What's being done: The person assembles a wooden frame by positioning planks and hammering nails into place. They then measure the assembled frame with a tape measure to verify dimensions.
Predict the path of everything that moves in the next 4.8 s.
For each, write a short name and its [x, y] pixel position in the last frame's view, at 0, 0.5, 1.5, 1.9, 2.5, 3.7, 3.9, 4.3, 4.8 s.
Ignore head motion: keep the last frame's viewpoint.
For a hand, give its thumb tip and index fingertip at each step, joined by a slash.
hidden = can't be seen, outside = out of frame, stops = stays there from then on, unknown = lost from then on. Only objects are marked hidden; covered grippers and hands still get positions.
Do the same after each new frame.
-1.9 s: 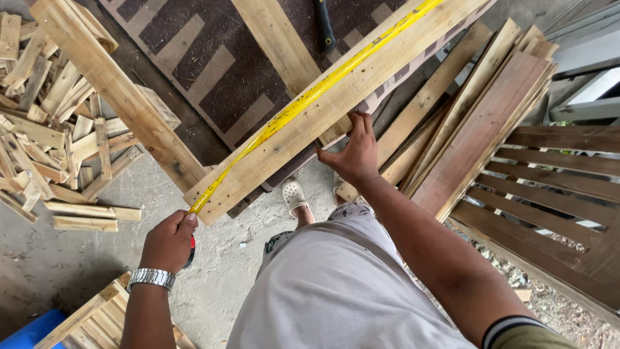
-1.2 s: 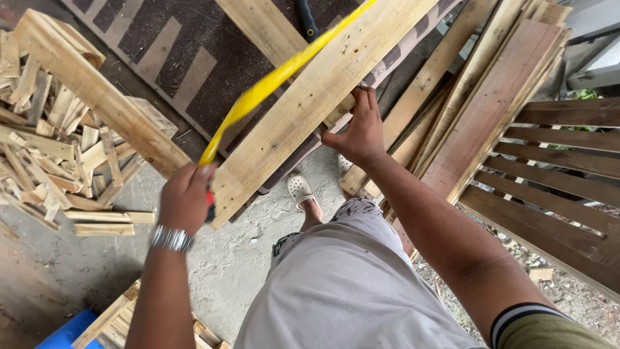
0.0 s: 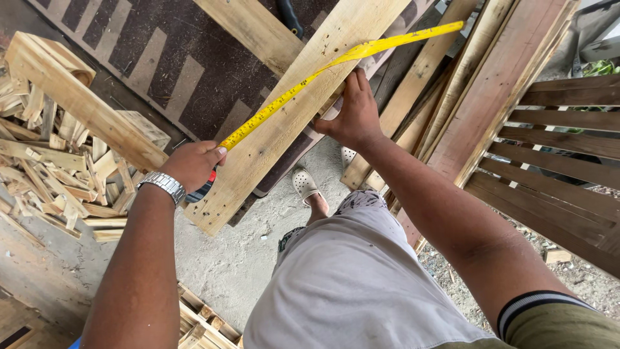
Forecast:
tape measure with yellow blade and black-red case: [201, 187] [202, 186] [208, 221] [246, 304] [240, 281] [232, 251] [228, 251] [230, 251] [210, 314]
left hand: [221, 149]/[219, 167] [221, 149]/[219, 166] [228, 190]/[223, 208] [262, 274]/[263, 285] [250, 253]/[250, 259] [243, 219]/[244, 234] [241, 219]/[242, 234] [241, 218]/[243, 234] [225, 279]/[225, 294]
right hand: [315, 122]/[339, 73] [313, 121]/[332, 70] [390, 89]/[373, 79] [392, 128]/[387, 131] [336, 153]/[333, 158] [327, 106]/[321, 116] [325, 105]/[317, 115] [325, 104]/[317, 113] [306, 170]/[307, 187]

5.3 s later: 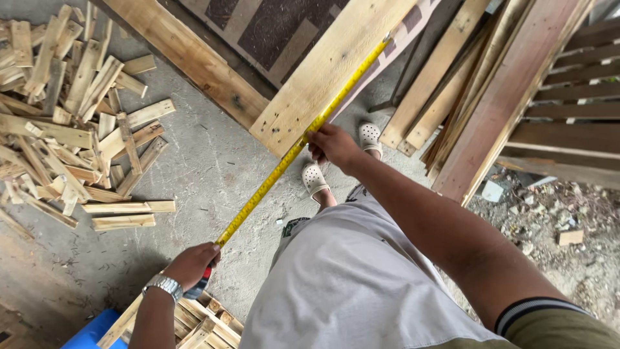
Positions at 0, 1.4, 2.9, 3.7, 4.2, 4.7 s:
tape measure with yellow blade and black-red case: [199, 282] [201, 272] [239, 183] [267, 140] stops
left hand: [216, 247]/[213, 266] [218, 238]/[215, 256] [230, 147]/[244, 159] [254, 103]/[265, 112] stops
right hand: [311, 133]/[308, 141] [315, 127]/[307, 133] [386, 34]/outside [391, 27]/outside stops

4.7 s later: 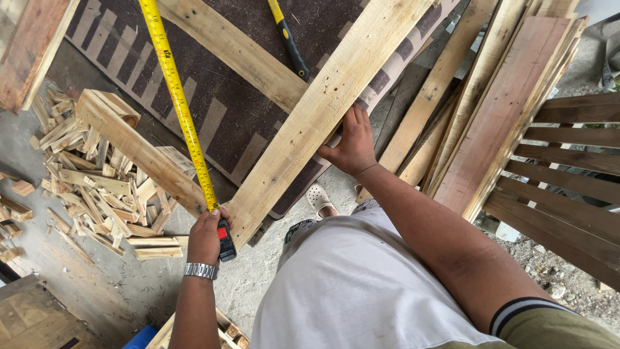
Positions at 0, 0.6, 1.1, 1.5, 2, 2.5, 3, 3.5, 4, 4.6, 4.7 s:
tape measure with yellow blade and black-red case: [225, 240] [263, 271] [264, 266] [265, 265] [255, 266] [251, 267] [251, 267] [251, 265] [252, 265] [247, 267] [241, 267]
left hand: [216, 210]/[227, 216] [274, 238]/[275, 252] [275, 237]/[276, 249] [275, 236]/[277, 249] [267, 236]/[270, 249] [264, 235]/[268, 249] [264, 235]/[269, 250] [263, 233]/[268, 248] [265, 234]/[269, 248] [262, 235]/[265, 249] [259, 235]/[262, 249]
right hand: [319, 147]/[339, 109] [384, 128]/[369, 128] [368, 109]/[361, 114] [366, 109]/[360, 113] [359, 105]/[355, 110] [351, 106]/[350, 112] [350, 107]/[349, 114] [351, 106]/[350, 113] [352, 105]/[351, 112] [316, 150]/[347, 107] [315, 151]/[343, 109]

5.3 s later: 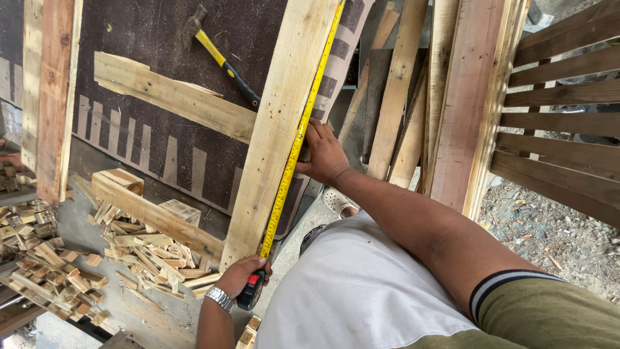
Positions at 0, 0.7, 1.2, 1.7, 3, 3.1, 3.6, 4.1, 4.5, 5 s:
tape measure with yellow blade and black-red case: [251, 289] [253, 291] [254, 292] [278, 277] [276, 281] [276, 280] [274, 284] [273, 291] [272, 287] [261, 288]
left hand: [263, 257]/[268, 270] [262, 257]/[268, 271] [263, 262]/[270, 275] [277, 260]/[261, 236] [275, 261]/[262, 235] [275, 261]/[263, 236] [277, 256]/[282, 264] [279, 261]/[284, 272] [278, 258]/[284, 267] [269, 258]/[277, 266]
right hand: [289, 165]/[305, 121] [288, 165]/[304, 124] [289, 165]/[299, 125] [291, 169]/[294, 118] [293, 167]/[299, 116] [293, 168]/[298, 117] [340, 111]/[331, 114] [320, 111]/[318, 122] [316, 106]/[315, 115] [310, 107]/[311, 115]

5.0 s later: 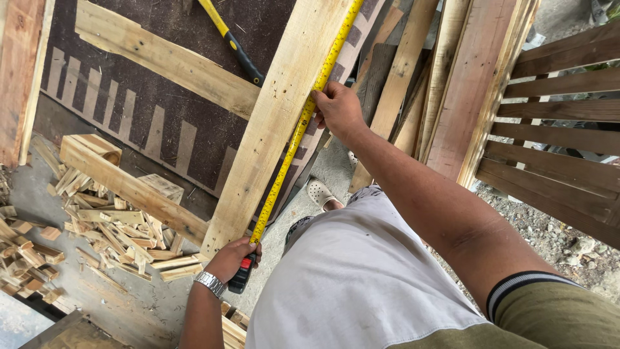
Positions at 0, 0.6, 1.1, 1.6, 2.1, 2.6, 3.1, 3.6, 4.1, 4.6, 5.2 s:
tape measure with yellow blade and black-red case: [242, 273] [244, 273] [243, 329] [222, 324] [216, 317] [214, 317] [201, 321] [216, 287] [216, 285] [215, 285] [201, 234]
short pale wooden plank with splintered edge: [192, 73] [192, 73] [192, 73] hidden hidden hidden hidden hidden [229, 121] [235, 117] [224, 112]
left hand: [253, 244]/[261, 252] [255, 243]/[261, 253] [256, 296]/[258, 311] [233, 298]/[236, 309] [229, 292]/[232, 303] [228, 292]/[231, 303] [207, 295]/[214, 303] [204, 261]/[214, 265] [203, 261]/[213, 265] [203, 261]/[213, 264] [198, 205]/[206, 210]
right hand: [313, 92]/[313, 101] [314, 92]/[313, 100] [298, 207]/[301, 211] [267, 215]/[269, 225] [266, 212]/[268, 221] [266, 213]/[267, 221] [301, 149]/[314, 141] [282, 125]/[304, 112] [270, 133]/[296, 112] [272, 134]/[298, 107] [276, 142]/[299, 106]

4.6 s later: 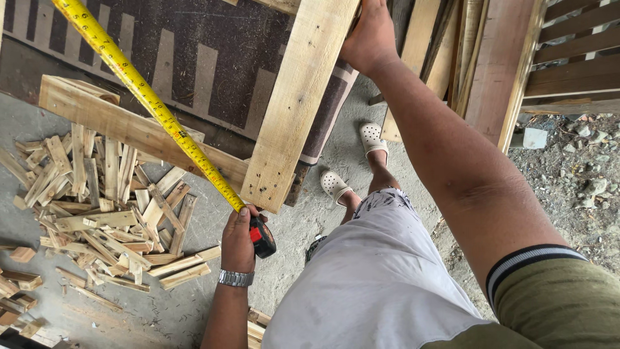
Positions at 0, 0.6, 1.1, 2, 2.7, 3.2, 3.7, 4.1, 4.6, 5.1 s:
tape measure with yellow blade and black-red case: [261, 238] [242, 169] [246, 159] [251, 160] [308, 194] [329, 174] [318, 181] [318, 179] [316, 177] [284, 280]
short pale wooden plank with splintered edge: [279, 4] outside outside outside outside stops
left hand: [243, 209]/[255, 214] [236, 130]/[245, 142] [252, 121]/[253, 138] [254, 119]/[253, 135] [318, 153]/[322, 170] [332, 139]/[339, 152] [318, 142]/[325, 158] [317, 140]/[324, 156] [316, 137]/[325, 154] [292, 242]/[294, 262]
right hand: [319, 36]/outside [324, 46]/outside [323, 42]/outside [330, 42]/outside outside outside outside outside outside [366, 74]/[368, 93]

